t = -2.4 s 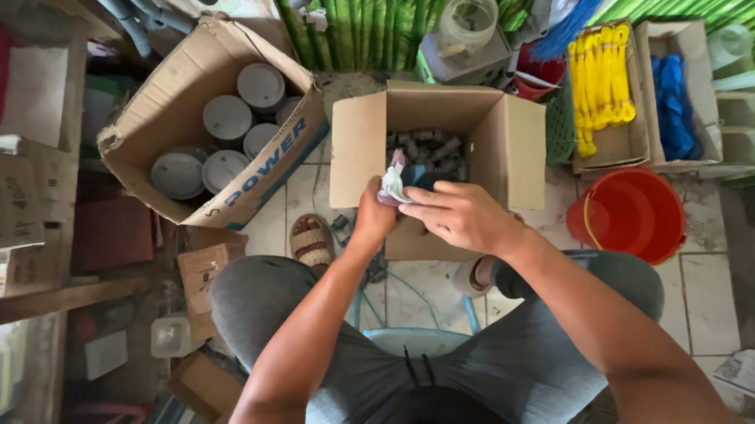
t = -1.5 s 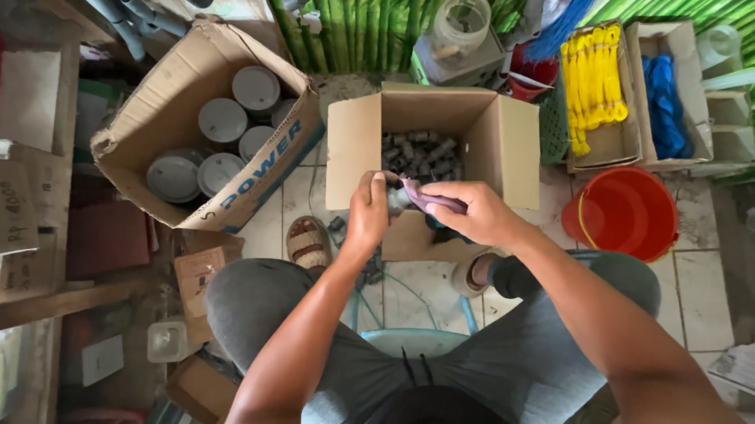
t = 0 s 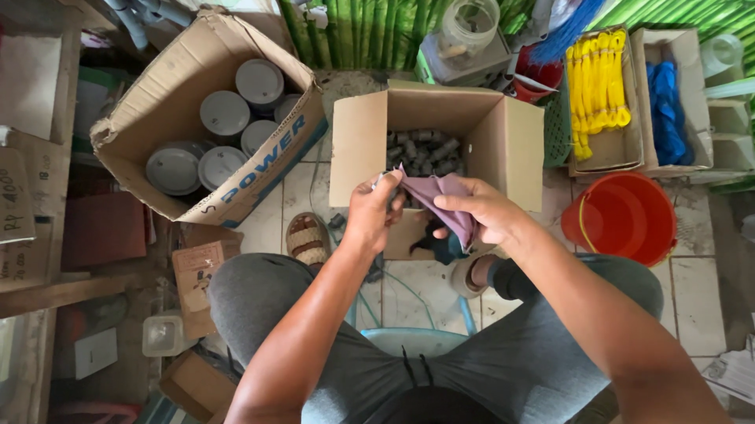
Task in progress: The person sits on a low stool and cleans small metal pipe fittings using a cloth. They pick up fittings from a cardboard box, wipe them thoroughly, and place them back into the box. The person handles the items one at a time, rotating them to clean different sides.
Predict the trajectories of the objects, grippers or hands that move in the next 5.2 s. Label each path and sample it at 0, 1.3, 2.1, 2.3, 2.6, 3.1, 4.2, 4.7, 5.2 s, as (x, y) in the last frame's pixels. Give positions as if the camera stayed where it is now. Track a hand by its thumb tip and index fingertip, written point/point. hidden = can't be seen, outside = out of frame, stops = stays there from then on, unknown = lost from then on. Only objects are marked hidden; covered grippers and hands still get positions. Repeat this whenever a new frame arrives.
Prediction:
purple, white and teal cloth: (446, 206) (447, 223) (458, 205) (465, 219) (437, 214) (480, 200) (450, 189) (446, 206) (453, 226)
grey pipe fitting: (385, 184) (414, 209) (424, 184) (427, 182) (412, 185) (402, 177) (402, 183) (416, 202) (421, 203)
left hand: (400, 172)/(398, 184) (402, 178)/(421, 196) (419, 180)/(424, 196) (426, 194)/(418, 182) (411, 181)/(418, 180) (389, 164)/(416, 180) (378, 166)/(402, 176) (396, 179)/(414, 187) (405, 189)/(413, 183)
right hand: (435, 204)/(429, 193) (432, 230)/(440, 238) (441, 214)/(446, 211) (463, 187)/(455, 199) (432, 219)/(426, 219) (492, 176)/(473, 176) (443, 188)/(437, 176) (431, 206)/(454, 138) (424, 215)/(429, 165)

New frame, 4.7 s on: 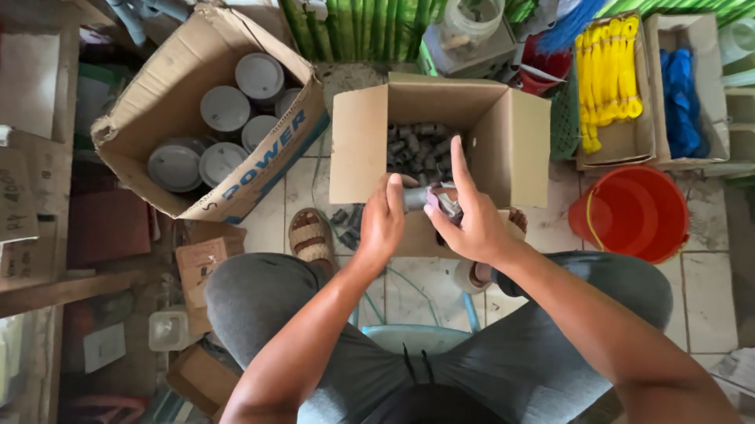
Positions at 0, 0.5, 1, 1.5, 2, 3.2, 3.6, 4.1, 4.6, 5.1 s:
purple, white and teal cloth: (445, 205) (453, 224) (463, 209) (453, 196) (466, 196) (464, 216) (426, 233) (437, 236) (457, 226) (488, 199)
grey pipe fitting: (415, 199) (419, 202) (423, 193) (419, 193) (430, 191) (456, 175) (403, 229) (417, 221) (455, 175) (488, 138)
thin blue cord: hidden hidden hidden hidden hidden hidden hidden (360, 204) (426, 187) (435, 160)
left hand: (395, 176)/(413, 184) (404, 186)/(412, 180) (432, 205)/(423, 186) (416, 197)/(419, 184) (426, 200)/(425, 187) (405, 188)/(412, 182) (393, 195)/(427, 187) (344, 159)/(351, 168) (416, 198)/(422, 199) (402, 186)/(409, 189)
right hand: (430, 205)/(453, 134) (424, 214)/(429, 162) (438, 195)/(447, 147) (429, 207)/(448, 141) (444, 197)/(465, 136) (451, 194)/(454, 158) (405, 256)/(397, 219) (410, 247)/(409, 219) (440, 187)/(446, 168) (495, 146)/(493, 121)

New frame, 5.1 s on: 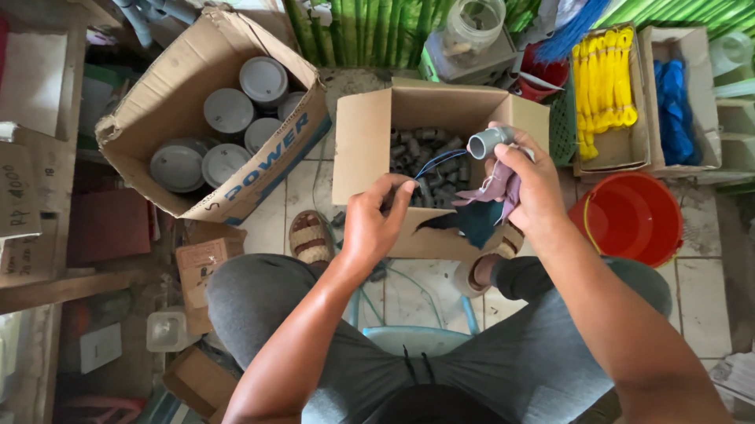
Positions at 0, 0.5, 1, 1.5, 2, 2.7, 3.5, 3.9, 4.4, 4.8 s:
purple, white and teal cloth: (490, 200) (487, 202) (474, 204) (470, 211) (448, 234) (415, 228) (453, 211) (462, 192) (428, 212) (443, 176)
grey pipe fitting: (488, 143) (484, 153) (452, 173) (447, 180) (413, 226) (372, 213) (377, 219) (377, 219) (377, 219) hidden
thin blue cord: (439, 161) (429, 169) (427, 185) (419, 186) hidden hidden hidden hidden hidden hidden
left hand: (407, 186)/(413, 189) (415, 188)/(418, 188) (424, 192)/(426, 187) (418, 199)/(420, 188) (409, 234)/(412, 205) (386, 248)/(384, 213) (433, 248)/(426, 250) (435, 235)/(426, 210) (426, 218)/(392, 179) (397, 177)/(377, 153)
right hand: (497, 149)/(495, 124) (487, 166)/(497, 127) (454, 188)/(468, 162) (453, 195)/(457, 182) (425, 225)/(427, 224) (391, 235)/(394, 228) (449, 237)/(443, 234) (442, 171)/(441, 165) (399, 196)/(406, 199) (423, 163)/(423, 146)

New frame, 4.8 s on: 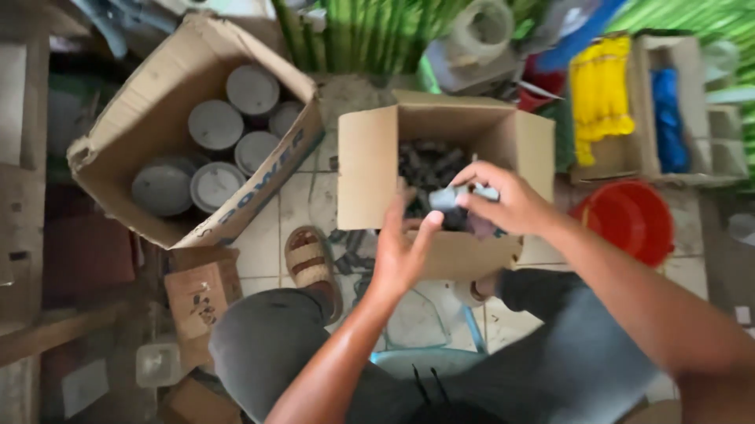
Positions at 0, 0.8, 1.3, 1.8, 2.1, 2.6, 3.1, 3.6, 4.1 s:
purple, white and teal cloth: (478, 212) (514, 239) (504, 241) (512, 230) (489, 229) (512, 255) (479, 233) (483, 242) (527, 213)
grey pipe fitting: (447, 198) (475, 215) (490, 206) (462, 198) (460, 232) (471, 232) (436, 222) (467, 225) (469, 225)
left hand: (433, 217)/(407, 188) (482, 210)/(471, 205) (489, 214)/(473, 204) (469, 212)/(448, 196) (456, 222)/(459, 230) (466, 243)/(457, 219) (433, 214)/(437, 226) (462, 237)/(453, 213) (465, 230)/(452, 221)
right hand: (457, 199)/(454, 179) (519, 219)/(519, 208) (520, 208)/(516, 191) (514, 231)/(521, 198) (497, 236)/(476, 226) (493, 222)/(480, 212) (490, 248)/(473, 254) (496, 215)/(484, 203) (538, 198)/(530, 178)

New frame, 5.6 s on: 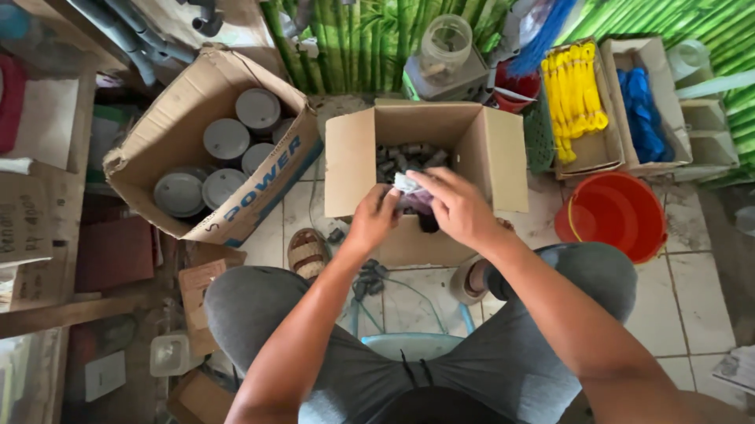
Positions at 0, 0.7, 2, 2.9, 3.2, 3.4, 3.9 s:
purple, white and teal cloth: (413, 194) (417, 195) (393, 178) (409, 203) (424, 204) (433, 200) (438, 195)
grey pipe fitting: (399, 196) (387, 179) (379, 189) (397, 195) (406, 188) (412, 190) (424, 203)
left hand: (395, 192)/(400, 196) (390, 191)/(376, 177) (369, 176)/(380, 194) (387, 188)/(397, 201) (403, 195)/(401, 178) (410, 202)/(402, 180) (416, 197)/(425, 209)
right hand: (434, 193)/(408, 175) (424, 204)/(420, 176) (418, 201)/(409, 202) (418, 208)/(401, 182) (431, 186)/(417, 166) (424, 188)/(421, 169) (437, 186)/(443, 183)

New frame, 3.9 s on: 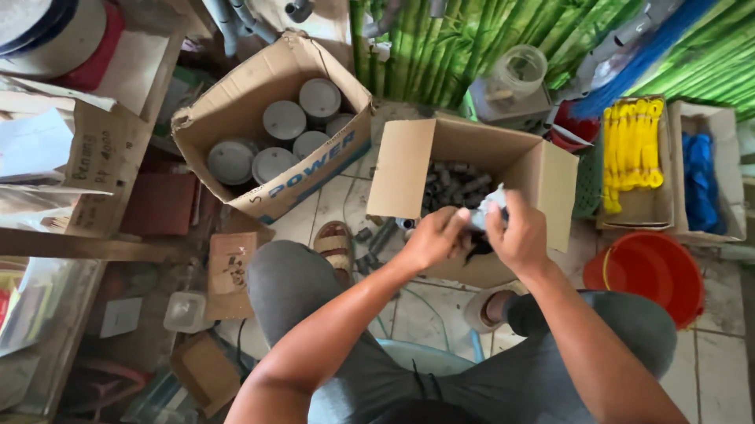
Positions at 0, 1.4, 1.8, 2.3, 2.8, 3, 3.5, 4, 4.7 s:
purple, white and teal cloth: (491, 214) (498, 218) (479, 211) (480, 206) (474, 211) (497, 233) (496, 221) (489, 242) (492, 224)
grey pipe fitting: (474, 219) (463, 205) (462, 201) (464, 217) (460, 216) (469, 213) (461, 208) (448, 209) (455, 207)
left hand: (469, 211)/(473, 225) (451, 207)/(455, 205) (454, 210)/(456, 198) (468, 221)/(465, 218) (464, 224)/(459, 208) (456, 218)/(464, 211) (451, 207)/(460, 213) (440, 205)/(446, 207) (451, 207)/(450, 216)
right hand: (492, 205)/(498, 204) (510, 190)/(499, 192) (492, 208)/(487, 190) (489, 208)/(493, 199) (488, 207)/(482, 202) (498, 200)/(496, 219) (498, 208)/(493, 203) (480, 235)/(467, 226) (475, 232)/(482, 209)

